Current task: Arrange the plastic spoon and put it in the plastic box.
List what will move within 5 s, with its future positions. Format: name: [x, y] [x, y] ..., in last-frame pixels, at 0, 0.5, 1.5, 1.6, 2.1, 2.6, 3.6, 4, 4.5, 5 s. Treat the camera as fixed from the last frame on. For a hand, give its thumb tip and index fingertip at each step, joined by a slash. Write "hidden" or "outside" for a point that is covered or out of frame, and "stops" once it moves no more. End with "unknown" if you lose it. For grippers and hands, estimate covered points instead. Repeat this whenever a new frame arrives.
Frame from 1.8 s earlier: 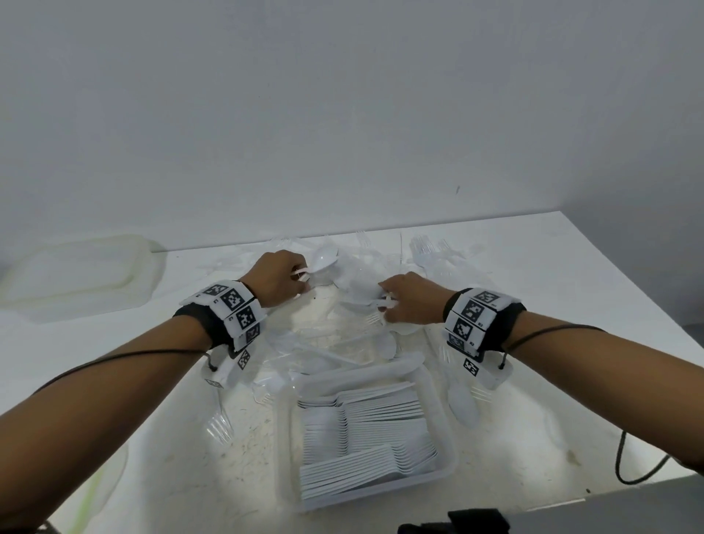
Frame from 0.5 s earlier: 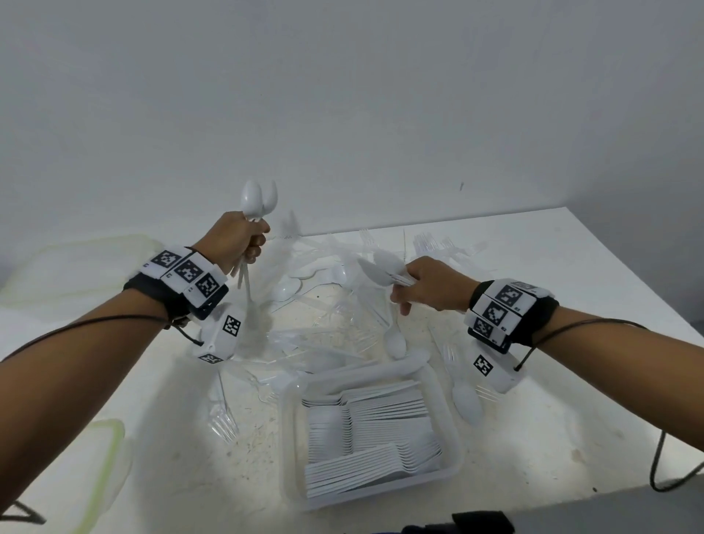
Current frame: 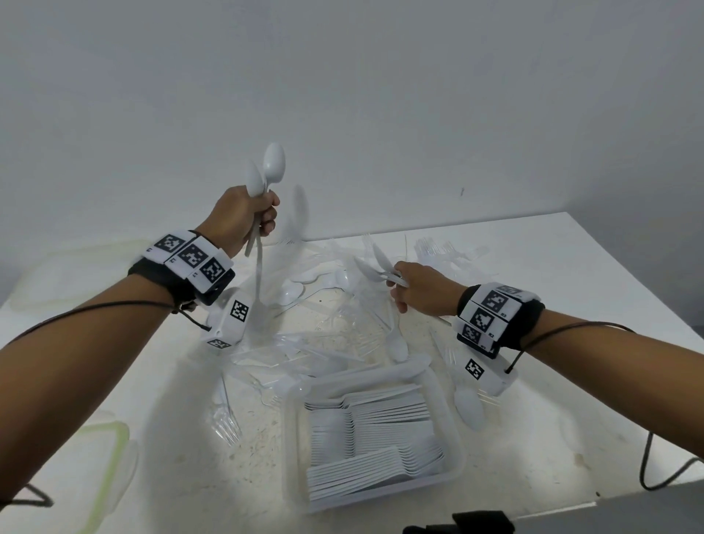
bunch of white plastic spoons: [385, 274] [386, 276] [386, 285] [375, 282] [288, 299] [281, 312] [385, 266] [347, 267] [346, 274] [342, 279]
few white plastic spoons: [262, 193] [269, 222] [293, 289] [290, 281] [241, 244] [227, 256] [322, 273] [300, 256] [328, 268] [307, 249]
left hand: [270, 198]/[273, 205] [266, 238]/[271, 244] [277, 302]/[275, 303] [275, 292]/[271, 297] [244, 258]/[244, 262] [227, 275]/[227, 275] [310, 287]/[305, 290] [302, 279]/[311, 273] [327, 299]/[350, 297] [317, 255]/[318, 262]
right hand: [398, 291]/[393, 290] [399, 294]/[391, 298] [395, 301]/[410, 308] [385, 297]/[398, 305] [311, 293]/[304, 295] [305, 300]/[305, 300] [397, 287]/[399, 292] [334, 274]/[334, 279] [319, 273]/[318, 285] [326, 275]/[320, 281]

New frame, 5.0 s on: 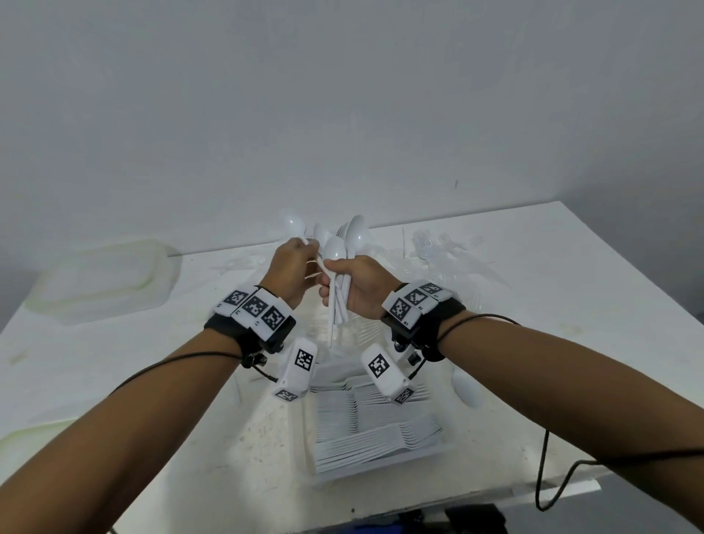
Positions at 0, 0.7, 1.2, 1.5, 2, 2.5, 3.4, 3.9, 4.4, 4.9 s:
bunch of white plastic spoons: [341, 268] [343, 270] [338, 270] [335, 270] [329, 276] [333, 277] [334, 293] [324, 280] [321, 277] [331, 269]
few white plastic spoons: [307, 240] [306, 257] hidden hidden hidden hidden hidden hidden hidden hidden
left hand: [317, 246]/[318, 252] [292, 244]/[301, 243] [311, 243]/[323, 256] [314, 245]/[320, 249] [312, 256]/[316, 252] [312, 260]/[319, 254] [327, 250]/[327, 235] [334, 247]/[315, 232] [321, 246]/[313, 232] [310, 236]/[317, 236]
right hand: [326, 265]/[320, 270] [329, 274]/[322, 277] [323, 269]/[319, 281] [321, 272]/[313, 280] [313, 261]/[308, 284] [321, 257]/[314, 285] [305, 282]/[310, 299] [311, 303]/[310, 298] [311, 301]/[308, 296] [314, 285]/[316, 286]

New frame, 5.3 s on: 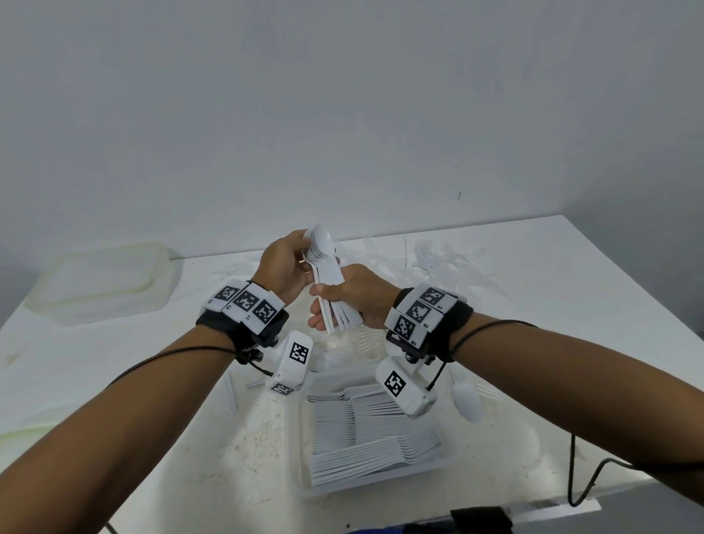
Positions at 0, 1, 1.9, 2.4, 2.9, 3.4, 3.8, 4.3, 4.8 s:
bunch of white plastic spoons: [329, 276] [332, 283] [355, 278] [359, 369] [372, 403] [374, 414] [370, 422] [370, 428] [367, 431]
left hand: [312, 242]/[326, 241] [352, 251]/[342, 238] [333, 307]/[323, 325] [291, 371]/[310, 365] [323, 398]/[328, 397] [319, 451]/[359, 401] [342, 411]/[357, 412] [332, 416]/[352, 424] [327, 368]/[344, 374]
right hand: [316, 291]/[313, 292] [320, 305]/[309, 296] [354, 279]/[339, 288] [389, 369]/[384, 363] [395, 420]/[388, 389] [400, 403]/[393, 406] [395, 401]/[388, 409] [394, 402]/[392, 413] [405, 307]/[393, 311]

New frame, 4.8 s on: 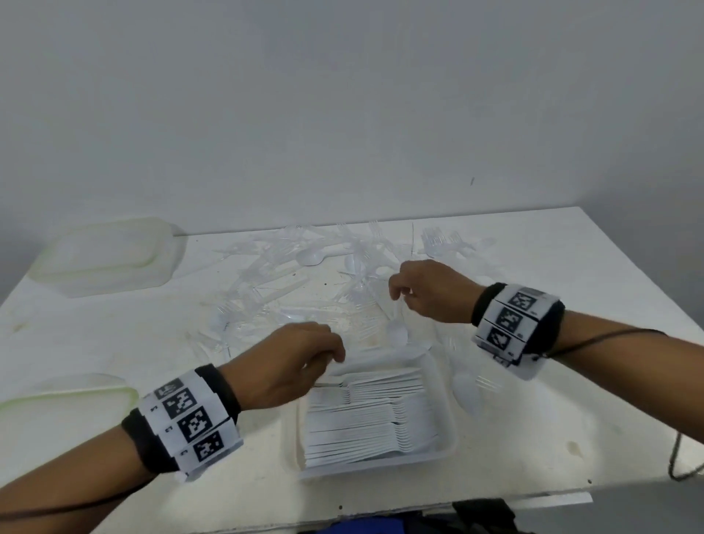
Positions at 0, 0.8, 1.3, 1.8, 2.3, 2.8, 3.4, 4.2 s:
bunch of white plastic spoons: [397, 324] [376, 318] [387, 257] [367, 269] [367, 261] [384, 264] [430, 243] [404, 268]
few white plastic spoons: hidden hidden hidden hidden hidden [310, 260] [276, 220] [244, 252]
left hand: [325, 354]/[343, 360] [262, 278]/[278, 285] [255, 281]/[270, 289] [260, 267]/[273, 271] [309, 261]/[304, 251] [295, 251]/[295, 252] [272, 207]/[272, 203] [249, 260]/[255, 251]
right hand: [409, 295]/[396, 298] [391, 302]/[378, 307] [398, 268]/[405, 275] [372, 278]/[381, 278] [370, 278]/[384, 274] [400, 270]/[415, 281] [439, 263]/[449, 258] [424, 284]/[429, 276]

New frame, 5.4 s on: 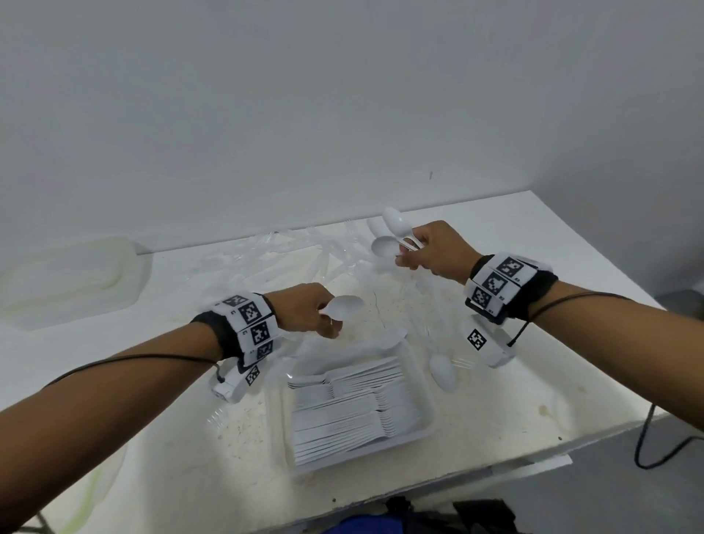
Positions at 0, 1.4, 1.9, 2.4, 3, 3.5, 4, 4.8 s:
bunch of white plastic spoons: [400, 239] [381, 228] [355, 244] [341, 239] [333, 238] [329, 243] [319, 262] [319, 262]
few white plastic spoons: [337, 309] [342, 268] [306, 244] [312, 244] [303, 239] [306, 260] hidden hidden
left hand: [335, 333]/[336, 331] [332, 299]/[325, 307] [309, 268]/[316, 272] [332, 262]/[331, 272] [301, 254]/[317, 253] [309, 235]/[314, 248] [319, 240]/[317, 240] [305, 204]/[318, 223]
right hand: [397, 261]/[406, 258] [376, 241]/[383, 252] [347, 251]/[349, 255] [321, 242]/[323, 251] [318, 246]/[313, 254] [311, 252]/[313, 256] [308, 269]/[295, 267] [301, 257]/[298, 265]

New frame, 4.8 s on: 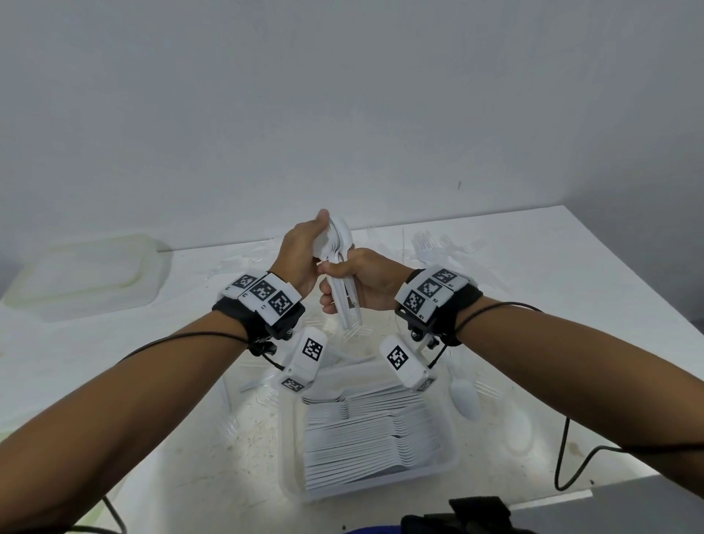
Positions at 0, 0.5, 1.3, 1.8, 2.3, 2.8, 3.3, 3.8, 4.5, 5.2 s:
left hand: [329, 212]/[342, 232] [358, 224]/[345, 238] [323, 237]/[331, 241] [328, 248]/[335, 239] [324, 240]/[328, 228] [324, 246]/[334, 232] [340, 241]/[345, 246] [349, 243]/[340, 256] [335, 209]/[343, 222] [332, 227]/[330, 227]
right hand: [322, 267]/[319, 276] [317, 266]/[315, 281] [321, 263]/[319, 275] [324, 250]/[320, 272] [333, 259]/[317, 287] [332, 248]/[321, 283] [324, 252]/[323, 287] [326, 276]/[326, 286] [327, 258]/[335, 270] [331, 280]/[330, 285]

